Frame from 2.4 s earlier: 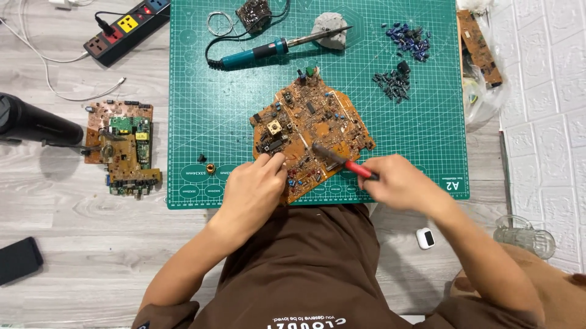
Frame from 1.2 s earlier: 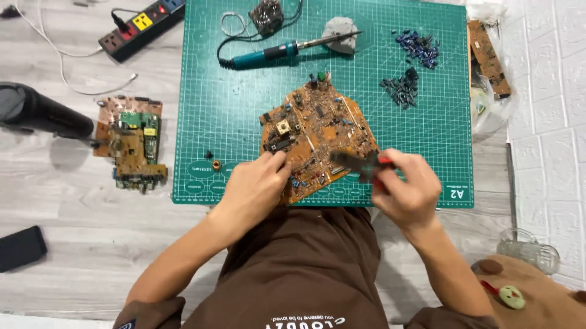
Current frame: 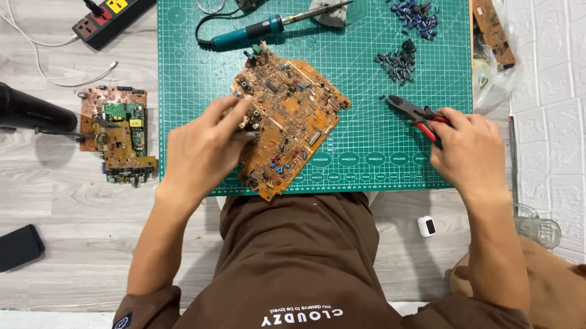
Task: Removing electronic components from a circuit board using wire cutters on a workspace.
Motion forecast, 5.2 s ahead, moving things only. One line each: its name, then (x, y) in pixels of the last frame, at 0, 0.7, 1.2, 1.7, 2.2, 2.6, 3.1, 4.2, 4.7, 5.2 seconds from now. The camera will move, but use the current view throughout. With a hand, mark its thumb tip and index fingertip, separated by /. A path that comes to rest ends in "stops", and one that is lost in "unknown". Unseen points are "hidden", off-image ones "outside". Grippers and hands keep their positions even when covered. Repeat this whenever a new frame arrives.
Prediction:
red and black wire cutters: (423, 119) (422, 116) (429, 126) (429, 126) (429, 126) (429, 126) (429, 126) (421, 127) (398, 151) (370, 165)
metal tweezers: (244, 136) (292, 228) (77, 197) (91, 176) (167, 164) (183, 204) hidden (220, 190) hidden hidden
left hand: (245, 128)/(248, 95) (292, 212)/(308, 184) (102, 175)/(54, 138) (114, 180)/(96, 134) (203, 162)/(194, 146) (188, 186)/(227, 218) (348, 256)/(340, 236) (231, 189)/(231, 168) (270, 194)/(272, 175) (274, 154)/(284, 145)
right hand: (440, 140)/(433, 120) (430, 137)/(428, 120) (340, 245)/(338, 220) (358, 222)/(356, 215) (408, 181)/(404, 178) (358, 201)/(353, 198) (348, 210)/(309, 243) (423, 148)/(434, 135) (404, 168)/(407, 157) (382, 179)/(382, 162)

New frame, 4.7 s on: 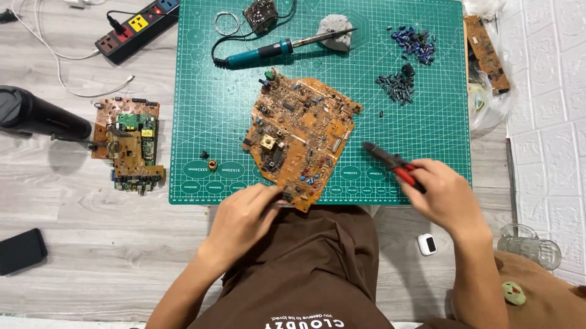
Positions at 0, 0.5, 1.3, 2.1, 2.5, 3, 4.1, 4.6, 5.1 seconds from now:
red and black wire cutters: (399, 167) (372, 180) (363, 178) (369, 169) (365, 174) (358, 166) (387, 164) (383, 164) (418, 131)
small black capacitor: hidden hidden hidden hidden hidden hidden (344, 156) (345, 156) (364, 137)
left hand: (277, 205)/(279, 187) (283, 167)/(292, 159) (287, 163)/(286, 161) (287, 160)/(288, 157) (289, 159)/(289, 158) (291, 160)/(289, 158) (255, 180)/(272, 177) (257, 180)/(272, 179) (261, 186)/(277, 176)
right hand: (405, 183)/(407, 173) (384, 193)/(384, 177) (369, 191)/(376, 183) (381, 182)/(379, 170) (372, 188)/(375, 177) (369, 179)/(368, 168) (399, 175)/(397, 164) (396, 172)/(396, 166) (425, 151)/(426, 133)

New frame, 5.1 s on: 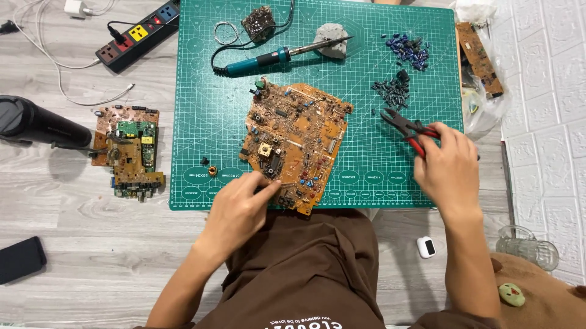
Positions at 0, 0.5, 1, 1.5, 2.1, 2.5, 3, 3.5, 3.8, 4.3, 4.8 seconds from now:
large orange circuit board: (296, 143) (297, 140) (285, 135) stops
red and black wire cutters: (415, 134) (380, 171) (373, 166) (347, 152) (344, 156) (346, 153) (398, 135) (400, 133) (403, 130) (347, 153) (339, 159)
small black capacitor: (363, 141) (384, 119) stops
left hand: (262, 191)/(278, 180) (275, 194)/(287, 191) (271, 176)/(285, 172) (287, 163)/(288, 164) (291, 161)/(289, 163) (291, 155)/(290, 159) (288, 153)/(288, 157) (282, 159)/(286, 153) (288, 153)/(289, 156) stops
right hand: (421, 154)/(422, 137) (392, 182)/(393, 176) (388, 174)/(382, 166) (363, 155)/(356, 146) (366, 161)/(363, 163) (360, 170)/(359, 181) (414, 149)/(412, 141) (414, 142)/(415, 134) (421, 142)/(415, 131) (361, 154)/(358, 146) (361, 172)/(358, 169)

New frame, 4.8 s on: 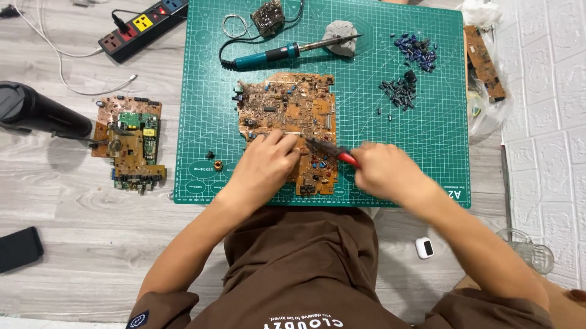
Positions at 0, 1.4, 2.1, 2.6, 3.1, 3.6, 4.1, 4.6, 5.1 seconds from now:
red and black wire cutters: (342, 155) (365, 164) (368, 157) (364, 151) (368, 149) (360, 160) (363, 166) (408, 133) (367, 177)
right hand: (365, 169)/(362, 166) (382, 161)/(374, 156) (381, 151)/(376, 147) (376, 144)/(377, 142) (384, 154)/(380, 150) (377, 154)/(374, 152) (384, 177)/(384, 181) (425, 152)/(418, 135) (389, 184)/(380, 173)

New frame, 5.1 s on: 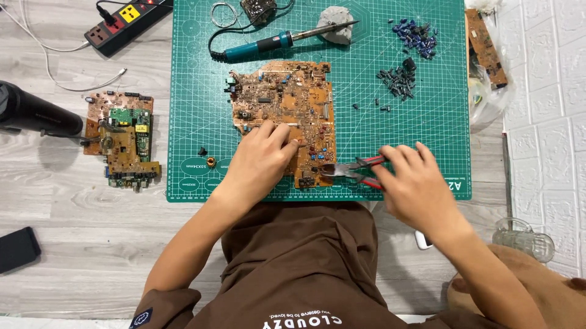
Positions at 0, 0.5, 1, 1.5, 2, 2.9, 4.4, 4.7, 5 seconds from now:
large orange circuit board: (284, 122) (287, 122) (286, 122) (286, 122) (286, 122) (285, 122) (295, 120) stops
red and black wire cutters: (364, 171) (351, 178) (394, 143) (417, 126) (349, 167) (324, 167) (347, 152) stops
left hand: (289, 143)/(293, 145) (290, 143)/(294, 144) (289, 141)/(294, 144) (284, 147)/(291, 140) (243, 159)/(258, 160) (246, 160)/(259, 164) (260, 162)/(278, 162) (258, 161)/(278, 162) (258, 160)/(280, 158)
right hand: (387, 178)/(378, 167) (375, 182)/(373, 182) (408, 169)/(401, 163) (433, 148)/(432, 130) (370, 170)/(361, 163) (352, 175)/(348, 173) (373, 156)/(361, 145) (373, 161)/(361, 148) (370, 155)/(362, 146)

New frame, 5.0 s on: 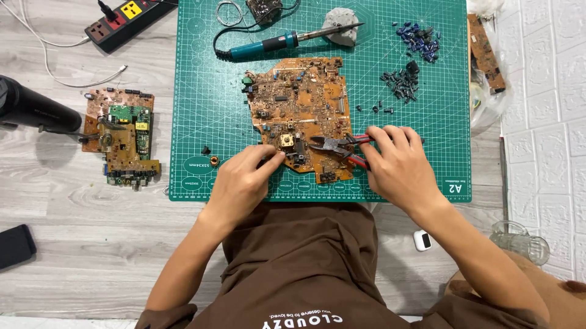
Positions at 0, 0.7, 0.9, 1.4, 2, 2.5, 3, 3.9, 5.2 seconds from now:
red and black wire cutters: (352, 149) (348, 146) (344, 149) (397, 134) (414, 157) (406, 182) (385, 142) (376, 130) (378, 123)
right hand: (373, 154)/(365, 145) (366, 139)/(366, 140) (367, 149)/(367, 152) (415, 150)/(411, 143) (425, 167)/(425, 159) (404, 185)/(414, 174) (382, 143)/(394, 134) (370, 135)/(387, 129) (371, 134)/(390, 121)

